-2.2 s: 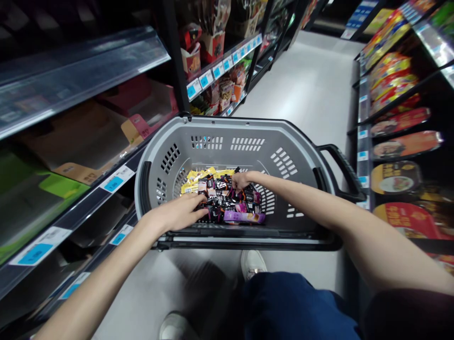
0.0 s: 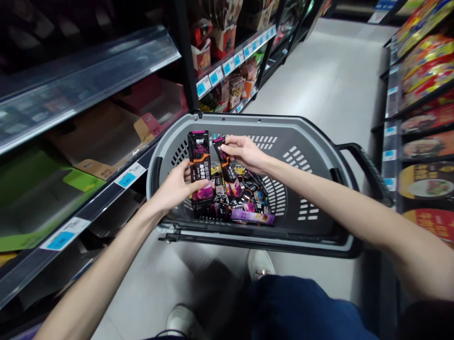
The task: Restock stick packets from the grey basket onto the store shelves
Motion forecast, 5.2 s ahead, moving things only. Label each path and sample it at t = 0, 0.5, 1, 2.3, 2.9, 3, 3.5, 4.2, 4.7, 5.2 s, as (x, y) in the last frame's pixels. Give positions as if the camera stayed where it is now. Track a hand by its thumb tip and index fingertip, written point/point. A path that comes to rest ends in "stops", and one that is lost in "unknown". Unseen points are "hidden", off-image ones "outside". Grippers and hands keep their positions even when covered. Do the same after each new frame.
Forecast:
black and magenta stick packet: (228, 170) (225, 183) (225, 188) (221, 171) (220, 170) (220, 170) (219, 171) (218, 171) (215, 170) (220, 162)
black and magenta stick packet: (201, 166) (196, 178) hidden (199, 163) (200, 166) (201, 166) (202, 164) (202, 164) (195, 162) (205, 165)
black and magenta stick packet: hidden (214, 145) (211, 154) hidden hidden hidden hidden hidden hidden (212, 161)
left hand: (211, 182)/(205, 161) (209, 186)/(201, 165) (206, 201)/(210, 190) (206, 174)/(206, 165) (204, 170)/(208, 175) (203, 167)/(209, 175) (201, 166)/(211, 169) (201, 167)/(210, 165) (197, 174)/(191, 149) (211, 176)/(209, 180)
right hand: (219, 149)/(219, 148) (211, 164)/(214, 161) (211, 167)/(215, 166) (218, 149)/(221, 151) (217, 152)/(220, 153) (217, 153)/(219, 154) (217, 154)/(219, 155) (217, 154)/(219, 156) (217, 153)/(218, 153) (221, 146)/(224, 146)

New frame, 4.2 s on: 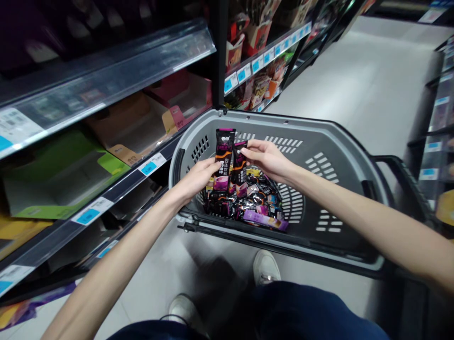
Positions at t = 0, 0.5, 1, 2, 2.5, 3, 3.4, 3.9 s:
black and magenta stick packet: (240, 168) (236, 166) (244, 159) (240, 185) (242, 187) stops
black and magenta stick packet: (223, 160) (216, 157) (227, 161) (216, 148) (218, 141) (216, 141) (214, 143) (209, 146)
black and magenta stick packet: hidden hidden (234, 157) (218, 142) (219, 131) (218, 131) (216, 135) (212, 144)
left hand: (223, 162)/(231, 161) (217, 169)/(214, 143) (232, 172)/(228, 176) (233, 172)/(225, 139) (236, 175)/(227, 133) (236, 171)/(225, 131) (232, 168)/(223, 134) (216, 168)/(222, 148)
right hand: (241, 151)/(242, 153) (242, 149)/(242, 150) (248, 142)/(249, 143) (232, 173)/(236, 174) (232, 175)/(235, 176) (233, 175)/(235, 176) (233, 175)/(235, 176) (233, 171)/(238, 171)

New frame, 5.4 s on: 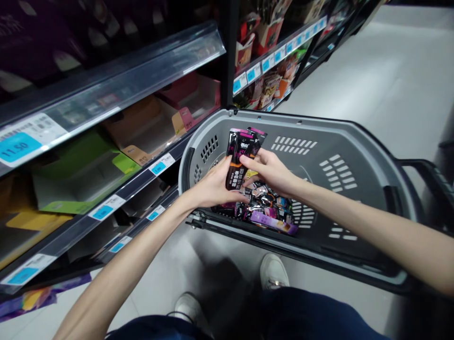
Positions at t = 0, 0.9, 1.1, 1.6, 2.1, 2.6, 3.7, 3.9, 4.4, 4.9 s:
black and magenta stick packet: (243, 159) (249, 142) (250, 141) (249, 140) (245, 145) (248, 146) (250, 168) (254, 171) (234, 132) hidden
black and magenta stick packet: (234, 161) (233, 155) (233, 155) (231, 153) (225, 151) (215, 147) (221, 157) (220, 159) (214, 154) (209, 152)
black and magenta stick packet: (237, 158) (234, 150) (234, 150) (233, 150) (226, 148) (216, 144) (222, 155) (221, 157) (215, 151) (210, 150)
left hand: (251, 200)/(250, 159) (250, 195)/(243, 133) (248, 193)/(242, 133) (249, 192)/(240, 131) (246, 177)/(229, 126) (243, 170)/(215, 121) (242, 186)/(225, 129) (241, 186)/(223, 131) (233, 171)/(235, 159) (227, 160)/(228, 148)
right hand: (240, 158)/(237, 155) (249, 153)/(241, 146) (248, 160)/(239, 146) (245, 167)/(236, 149) (248, 153)/(248, 145) (249, 150)/(253, 145) (244, 154)/(242, 160) (243, 156)/(239, 162) unknown

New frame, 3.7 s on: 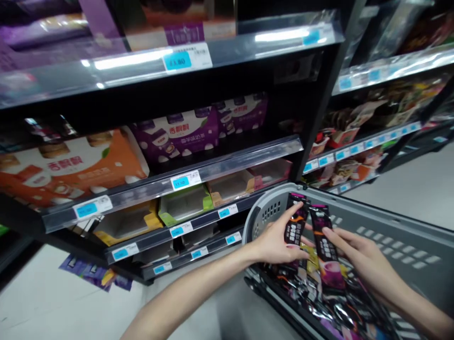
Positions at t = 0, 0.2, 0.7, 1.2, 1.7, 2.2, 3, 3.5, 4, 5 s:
black and magenta stick packet: (326, 248) (332, 254) (325, 214) (305, 116) hidden outside (174, 16) hidden hidden hidden
black and magenta stick packet: (295, 225) (293, 226) (286, 218) (280, 215) (279, 213) (285, 214) (285, 217) (286, 213) (292, 226) (282, 225)
black and magenta stick packet: (297, 223) (295, 224) (287, 216) (281, 213) (280, 211) (286, 212) (286, 215) (287, 212) (294, 225) (309, 237)
left hand: (318, 264)/(302, 202) (316, 264)/(299, 202) (306, 243)/(309, 231) (299, 229)/(301, 218) (295, 228)/(297, 216) (298, 236)/(303, 223) (299, 239)/(304, 227) (289, 232)/(298, 202) (307, 240)/(293, 197) (286, 213)/(297, 219)

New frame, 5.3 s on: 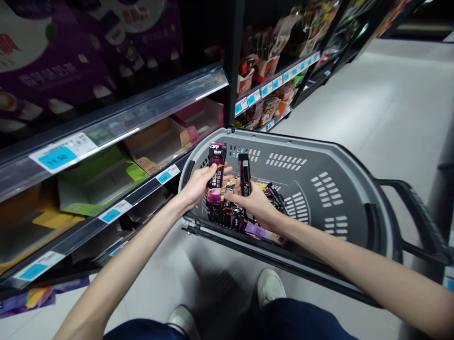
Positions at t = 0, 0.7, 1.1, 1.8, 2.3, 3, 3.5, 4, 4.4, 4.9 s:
black and magenta stick packet: (216, 173) (229, 176) (229, 177) (242, 187) (246, 189) (247, 186) (253, 182) stops
black and magenta stick packet: (245, 179) (252, 179) (253, 183) (260, 193) (263, 199) (265, 196) (270, 192) (274, 195) (271, 192) (273, 189)
left hand: (219, 164)/(229, 164) (234, 184)/(237, 178) (232, 188)/(229, 183) (241, 202)/(241, 196) (239, 204)/(243, 197) (239, 199)/(244, 182) unknown
right hand: (225, 195)/(235, 188) (229, 185)/(242, 183) (231, 183)/(240, 182) (237, 196)/(251, 195) (245, 196)/(247, 202) (247, 191)/(244, 193) (257, 189)/(250, 191) (254, 188)/(259, 191) (252, 187)/(260, 189) (254, 184)/(262, 187)

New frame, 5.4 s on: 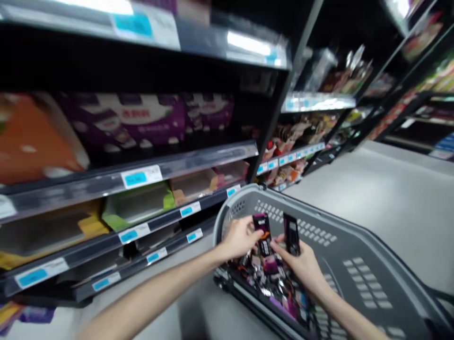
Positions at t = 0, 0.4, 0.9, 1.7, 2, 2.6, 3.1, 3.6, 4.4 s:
black and magenta stick packet: (264, 242) (261, 233) (265, 7) outside hidden hidden hidden hidden hidden
black and magenta stick packet: (292, 241) (275, 243) outside outside (241, 195) (249, 251) (264, 238) (268, 229) (272, 225)
left hand: (263, 230)/(262, 230) (256, 222)/(251, 208) (267, 227)/(257, 226) (259, 237)/(261, 232) (249, 230)/(251, 218) (254, 227)/(253, 219) (261, 237)/(257, 213) (266, 245)/(269, 229) (262, 236)/(263, 223)
right hand: (270, 242)/(276, 242) (275, 248)/(259, 232) (255, 50)/(256, 54) outside (218, 183)/(230, 202) (251, 235)/(244, 238) (267, 233)/(267, 238) (274, 228)/(269, 230) (274, 230)/(275, 233)

